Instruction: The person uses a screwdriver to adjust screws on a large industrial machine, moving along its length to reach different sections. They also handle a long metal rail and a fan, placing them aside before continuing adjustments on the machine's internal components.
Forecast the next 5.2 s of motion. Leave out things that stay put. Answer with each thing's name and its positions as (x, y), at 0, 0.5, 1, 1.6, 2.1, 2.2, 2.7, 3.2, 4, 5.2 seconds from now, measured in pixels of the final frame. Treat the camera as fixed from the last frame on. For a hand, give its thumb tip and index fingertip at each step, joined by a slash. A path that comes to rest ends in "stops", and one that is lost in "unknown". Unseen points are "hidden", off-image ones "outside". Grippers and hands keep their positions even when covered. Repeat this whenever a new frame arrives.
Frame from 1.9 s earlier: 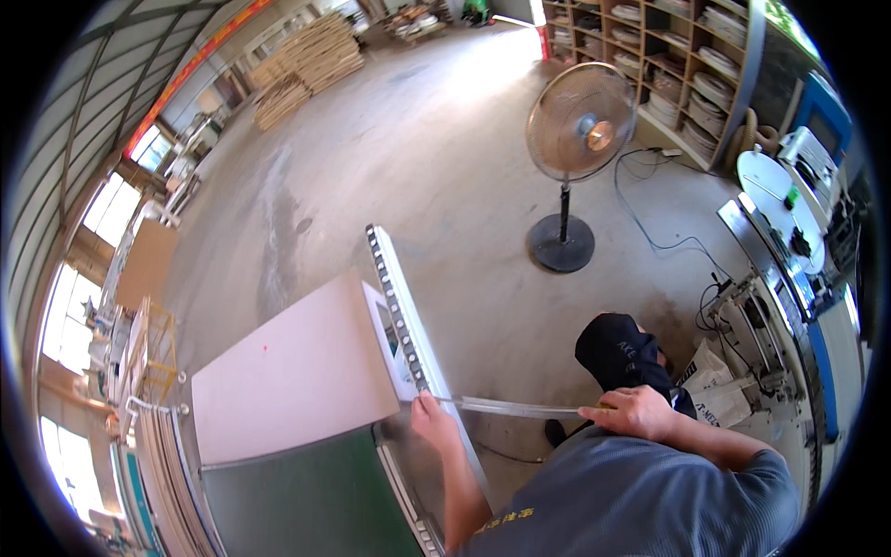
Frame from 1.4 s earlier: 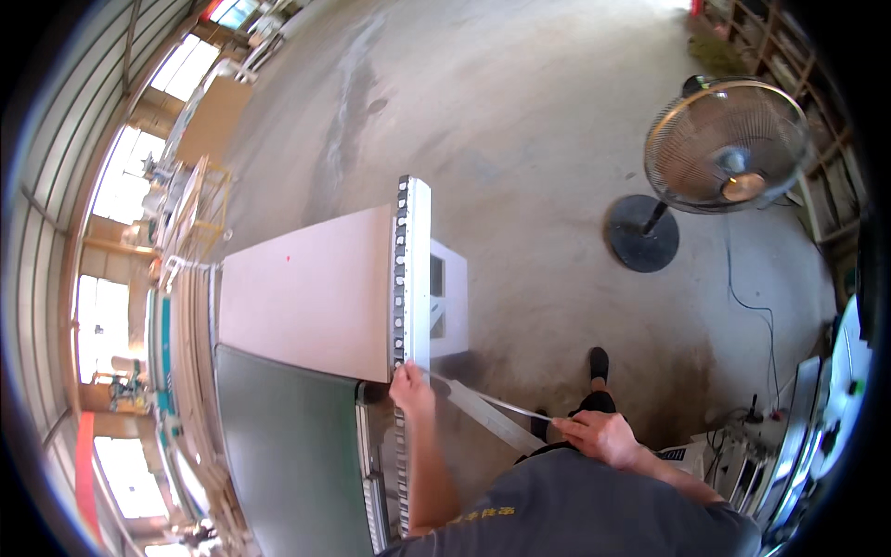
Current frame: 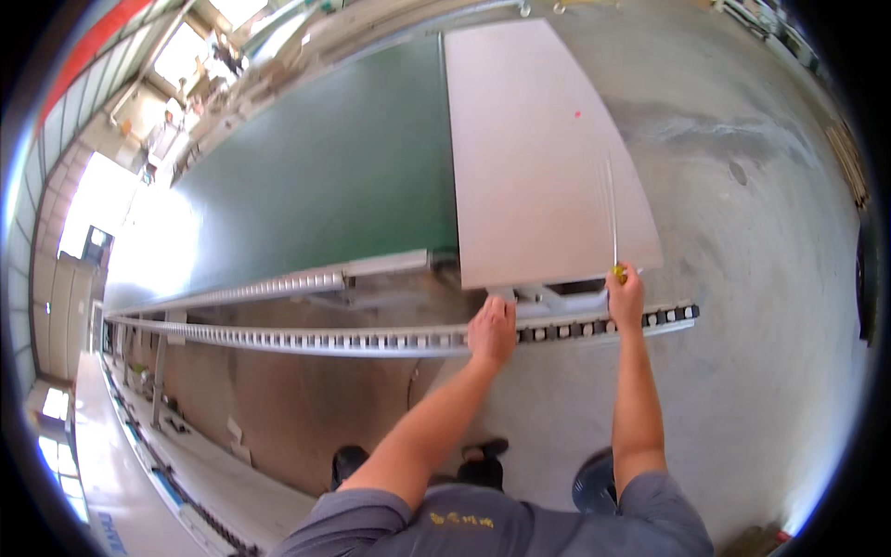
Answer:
long screwdriver with yellow and black handle: (614, 234) (624, 235) (617, 231) (628, 226) (636, 224) (646, 225) (609, 225) (730, 327) (838, 364) hidden
left hand: (510, 305)/(503, 309) (507, 315)/(498, 299) (508, 312)/(507, 311) (517, 310)/(512, 307) (521, 313)/(517, 302) (522, 313)/(519, 302) (504, 315)/(500, 307) (726, 282)/(734, 263) unknown
right hand: (610, 272)/(615, 266) (617, 279)/(618, 270) (615, 279)/(618, 270) (628, 274)/(627, 263) (631, 268)/(635, 256) (634, 272)/(640, 260) (605, 280)/(615, 272) (728, 367)/(716, 355) (803, 409)/(807, 410) (742, 556)/outside

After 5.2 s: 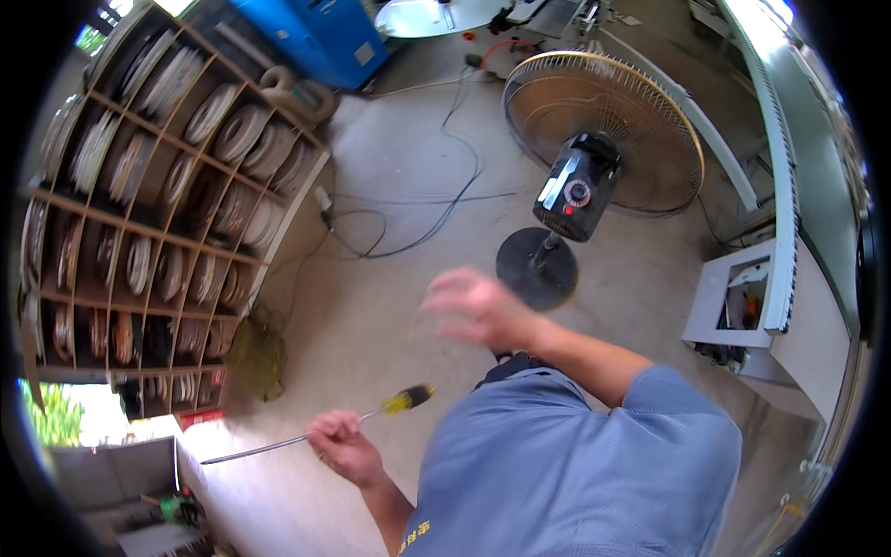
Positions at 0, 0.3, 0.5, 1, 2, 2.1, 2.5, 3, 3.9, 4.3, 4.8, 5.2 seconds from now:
long screwdriver with yellow and black handle: (331, 430) (300, 364) (288, 326) (285, 248) (288, 220) (280, 223) (256, 217) (234, 107) (436, 37) (433, 30) (417, 34) (421, 36)
black pedestal fan with copper-trimmed cage: (585, 174) (586, 172) (594, 176) (578, 194) (353, 72) (340, 69) (300, 69) (286, 55) (286, 55) (286, 55) (286, 55) (280, 60)
left hand: (307, 433)/(335, 435) (286, 355)/(301, 369) (280, 318)/(290, 330) (284, 234)/(287, 246) (289, 221)/(292, 232) (282, 221)/(284, 233) (262, 208)/(263, 217) (246, 94)/(254, 98) (384, 61)/(381, 63) (400, 53)/(401, 58) (266, 14)/(247, 17) (259, 38)/(244, 40)
right hand: (454, 329)/(444, 306) (620, 168)/(610, 163) (636, 161)/(627, 154) (625, 188)/(616, 179) (357, 44)/(373, 45) (342, 46)/(356, 45) (301, 56)/(303, 53) (271, 65)/(270, 63) (437, 50)/(439, 49) (432, 42)/(434, 43) (422, 46)/(422, 49) (424, 49)/(424, 52)

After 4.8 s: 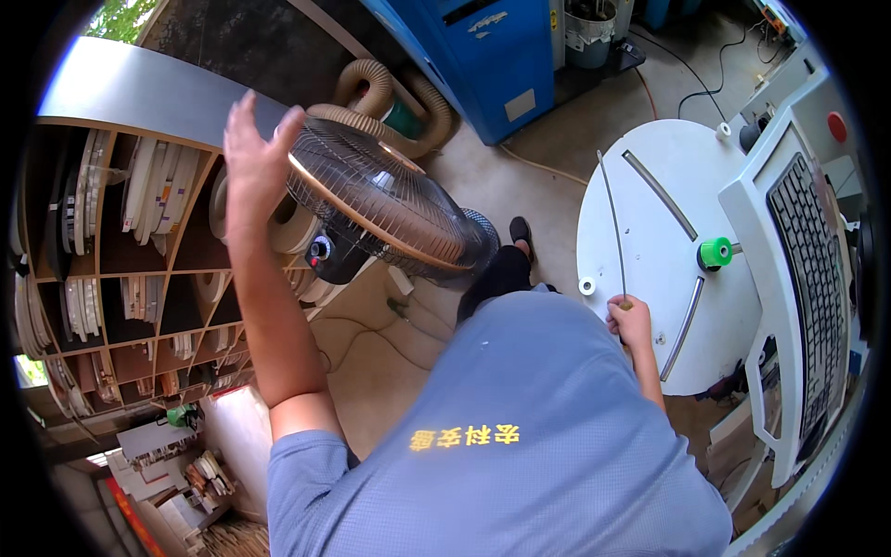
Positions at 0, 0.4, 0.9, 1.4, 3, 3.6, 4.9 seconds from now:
long screwdriver with yellow and black handle: (621, 251) (623, 256) (621, 261) (610, 262) (666, 88) (731, 62) hidden
black pedestal fan with copper-trimmed cage: (376, 209) (355, 222) (346, 225) (336, 242) hidden hidden hidden
left hand: (309, 115)/(260, 99) (299, 180)/(268, 149) (286, 216)/(263, 163) (281, 222)/(256, 179) (673, 91)/(669, 98) (726, 35)/(723, 48) outside
right hand: (611, 306)/(608, 303) (609, 314)/(607, 311) (611, 313)/(611, 316) (603, 318)/(603, 319) (686, 103)/(690, 106) (731, 71)/(730, 78) (756, 76)/(755, 76)

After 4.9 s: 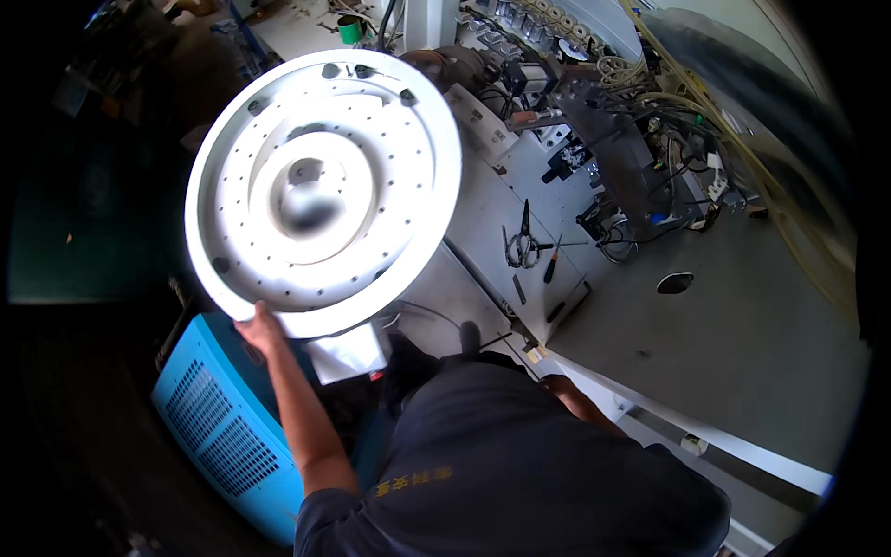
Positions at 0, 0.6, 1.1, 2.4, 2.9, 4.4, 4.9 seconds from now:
long screwdriver with yellow and black handle: hidden (503, 253) (462, 78) (613, 55) (618, 62) hidden hidden
left hand: (260, 302)/(241, 304) (188, 179)/(175, 177) (449, 128)/(448, 95) (604, 45)/(611, 49) (614, 53)/(620, 57) (619, 77)/(617, 79) (610, 60)/(610, 62)
right hand: (541, 385)/(541, 388) (538, 288)/(531, 295) (471, 110)/(468, 90) (527, 97)/(531, 90) stops

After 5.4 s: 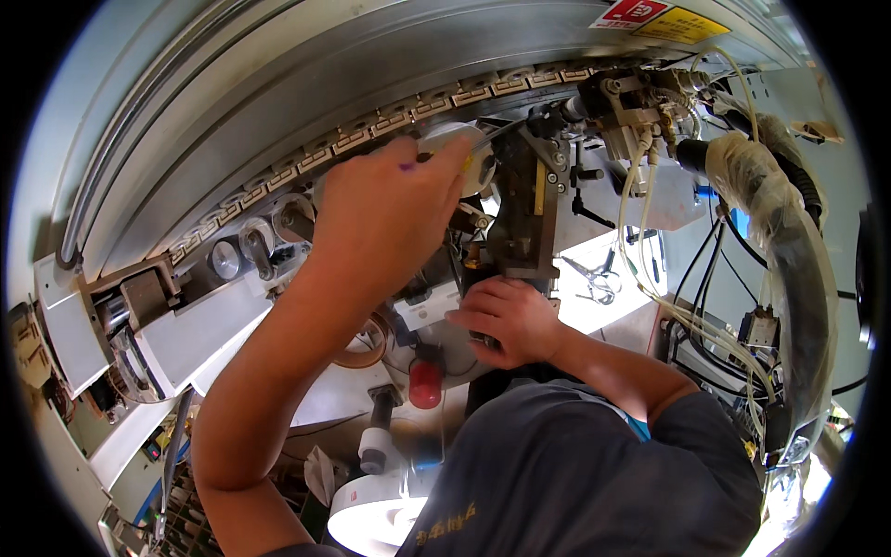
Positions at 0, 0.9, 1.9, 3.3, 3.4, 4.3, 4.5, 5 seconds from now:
long screwdriver with yellow and black handle: (494, 135) (487, 116) (452, 116) (425, 152) (423, 154) hidden hidden (461, 115)
left hand: (452, 180)/(465, 145) (442, 171)/(462, 140) (410, 165)/(417, 133) (410, 173)/(416, 141) (403, 176)/(408, 148) (414, 164)/(426, 133) (408, 172)/(424, 140) (423, 173)/(440, 132)
right hand: (476, 339)/(453, 316) (481, 349)/(458, 325) (491, 334)/(469, 321) (491, 337)/(470, 324) (492, 337)/(470, 324) (491, 333)/(468, 321) (491, 336)/(468, 323) (493, 329)/(470, 319)

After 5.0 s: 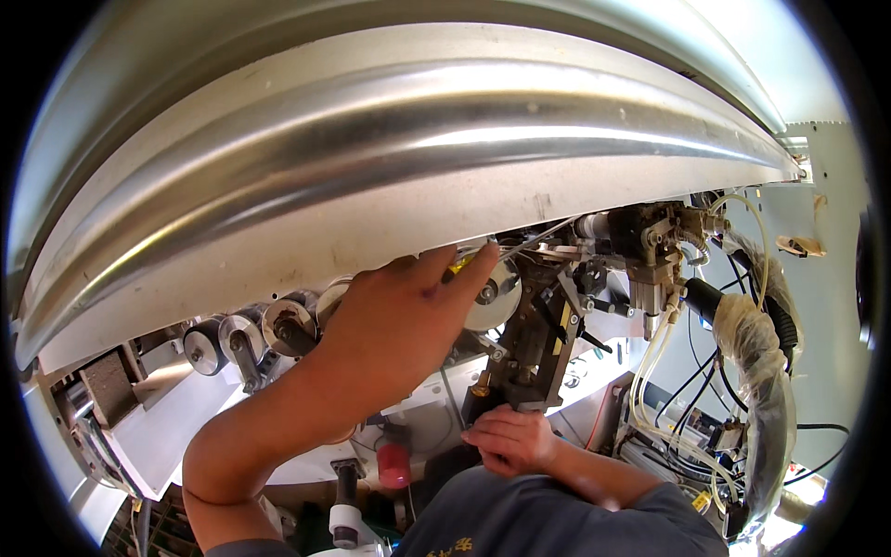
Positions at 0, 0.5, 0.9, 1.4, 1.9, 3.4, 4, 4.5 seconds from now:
long screwdriver with yellow and black handle: (510, 252) (533, 255) (507, 249) (345, 447) outside outside outside outside
left hand: (456, 310)/(483, 268) (470, 322)/(511, 276) (437, 309)/(483, 256) (248, 549)/(234, 531) outside unknown
right hand: (488, 440)/(468, 434) (489, 440)/(470, 434) (488, 436)/(469, 431) (490, 448)/(484, 410) outside outside outside outside

